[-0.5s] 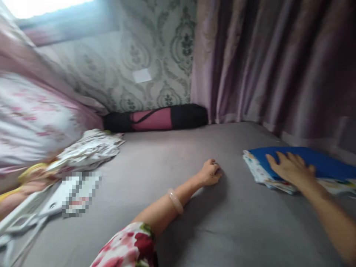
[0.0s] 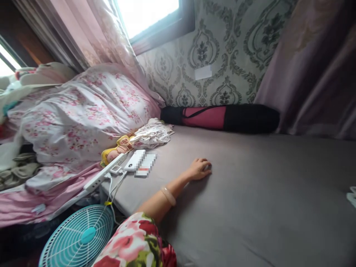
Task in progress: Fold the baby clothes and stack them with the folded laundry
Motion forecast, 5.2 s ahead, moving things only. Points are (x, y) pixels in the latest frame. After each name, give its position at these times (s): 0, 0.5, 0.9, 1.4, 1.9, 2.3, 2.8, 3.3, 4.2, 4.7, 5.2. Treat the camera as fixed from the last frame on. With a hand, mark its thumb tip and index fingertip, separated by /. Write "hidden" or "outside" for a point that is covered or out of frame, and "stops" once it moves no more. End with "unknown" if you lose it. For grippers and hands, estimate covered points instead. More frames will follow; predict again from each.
white printed baby shirt: hidden hidden hidden hidden (150, 134) (153, 132) (175, 147) (195, 160) (205, 158) (226, 175) (218, 169)
left hand: (211, 173)/(212, 166) (203, 169)/(203, 165) (193, 160)/(196, 162) (148, 135)/(150, 134) (147, 136)/(146, 135) (155, 121)/(158, 123) (202, 142)/(201, 147) (226, 165)/(223, 166) (196, 148)/(205, 145) (221, 162)/(222, 165) (218, 159)/(220, 162)

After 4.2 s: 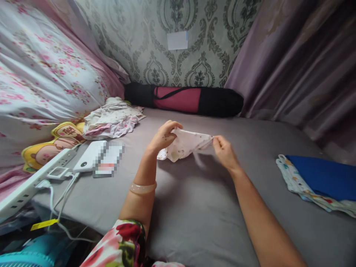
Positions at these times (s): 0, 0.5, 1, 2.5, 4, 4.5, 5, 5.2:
white printed baby shirt: (184, 145) (202, 158) (196, 154) (201, 150) (206, 138) (207, 158) (205, 148) (206, 143)
left hand: (174, 135)/(183, 130) (199, 147)/(200, 150) (196, 145)/(197, 147) (184, 144)/(186, 141) (182, 110)/(179, 110) (182, 117)/(177, 117) (186, 110)/(182, 111) (184, 111)/(179, 112)
right hand: (212, 138)/(209, 142) (235, 156)/(235, 161) (208, 145)/(204, 145) (220, 141)/(217, 143) (240, 116)/(236, 117) (244, 122)/(241, 123) stops

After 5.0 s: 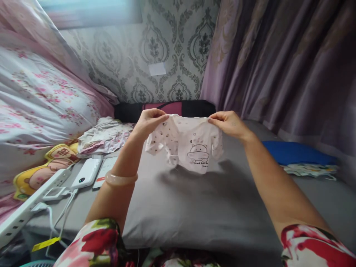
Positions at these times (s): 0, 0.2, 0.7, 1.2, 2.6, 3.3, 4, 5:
white printed baby shirt: (187, 142) (187, 137) (184, 143) (185, 139) (190, 171) (186, 155) (186, 154) (186, 150)
left hand: (169, 116)/(167, 118) (168, 117)/(165, 119) (165, 125)/(163, 127) (166, 117)/(165, 120) (170, 146)/(168, 148) (172, 135)/(170, 139) (172, 137)/(170, 134) (199, 158)/(198, 154)
right hand: (207, 119)/(207, 121) (207, 119)/(208, 121) (206, 129)/(206, 131) (205, 115)/(206, 118) (199, 147)/(201, 149) (195, 137)/(195, 137) (196, 132)/(197, 136) (226, 142)/(227, 141)

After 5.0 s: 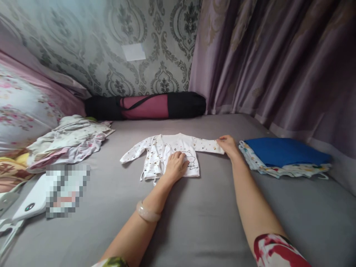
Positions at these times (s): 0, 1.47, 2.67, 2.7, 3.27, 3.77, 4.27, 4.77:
left hand: (187, 162)/(186, 157) (187, 163)/(186, 157) (122, 151)/(120, 152) (121, 152)/(119, 154) (133, 152)/(133, 151) (136, 146)/(133, 149) (119, 145)/(119, 145) (118, 147)/(118, 146)
right hand: (217, 141)/(218, 139) (199, 144)/(202, 139) (207, 138)/(209, 134) (205, 137)/(207, 133) (153, 141)/(151, 138) (152, 145)/(151, 139) (152, 146)/(149, 138) (148, 146)/(149, 140)

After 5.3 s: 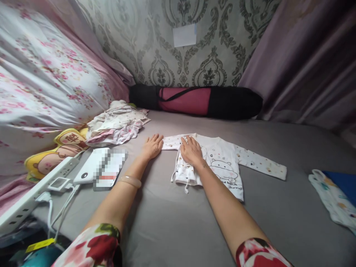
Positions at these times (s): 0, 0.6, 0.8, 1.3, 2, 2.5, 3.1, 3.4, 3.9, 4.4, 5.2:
left hand: (163, 142)/(163, 137) (165, 143)/(166, 145) (191, 160)/(197, 158) (195, 175)/(192, 174) (201, 172)/(201, 174) (205, 182)/(209, 177) (224, 196)/(216, 176) (239, 226)/(235, 201) (197, 181)/(200, 182) (186, 178)/(191, 177) (182, 180)/(187, 174)
right hand: (182, 146)/(182, 138) (201, 155)/(197, 154) (202, 171)/(200, 170) (203, 175)/(202, 173) (208, 165)/(206, 166) (206, 168)/(203, 169) (205, 170)/(201, 171) (203, 176)/(201, 180) (208, 148)/(204, 148) (199, 150)/(199, 148) (205, 143)/(203, 141)

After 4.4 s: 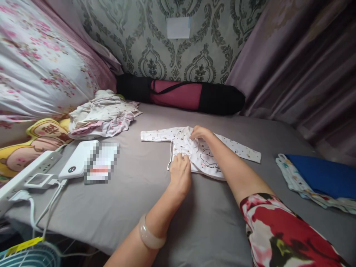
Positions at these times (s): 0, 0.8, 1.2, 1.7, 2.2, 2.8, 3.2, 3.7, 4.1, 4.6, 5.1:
white printed baby shirt: (195, 152) (197, 152) (199, 150) (200, 151) (201, 151) (203, 151) (204, 151) (202, 153) stops
left hand: (182, 165)/(186, 165) (179, 167)/(182, 162) (178, 163)/(180, 161) (175, 161)/(175, 159) (187, 140)/(192, 139) (196, 140)/(194, 140) (195, 141)/(193, 142) (188, 149)/(186, 149) (175, 159)/(169, 165) (174, 165)/(171, 167) (174, 164)/(178, 159)
right hand: (192, 141)/(192, 139) (198, 134)/(196, 132) (194, 159)/(194, 156) (190, 169)/(190, 167) (206, 171)/(204, 173) (208, 171)/(201, 163) (210, 181)/(202, 175) (228, 167)/(232, 173) (221, 171)/(228, 176) (225, 172)/(228, 176) (223, 174)/(217, 167)

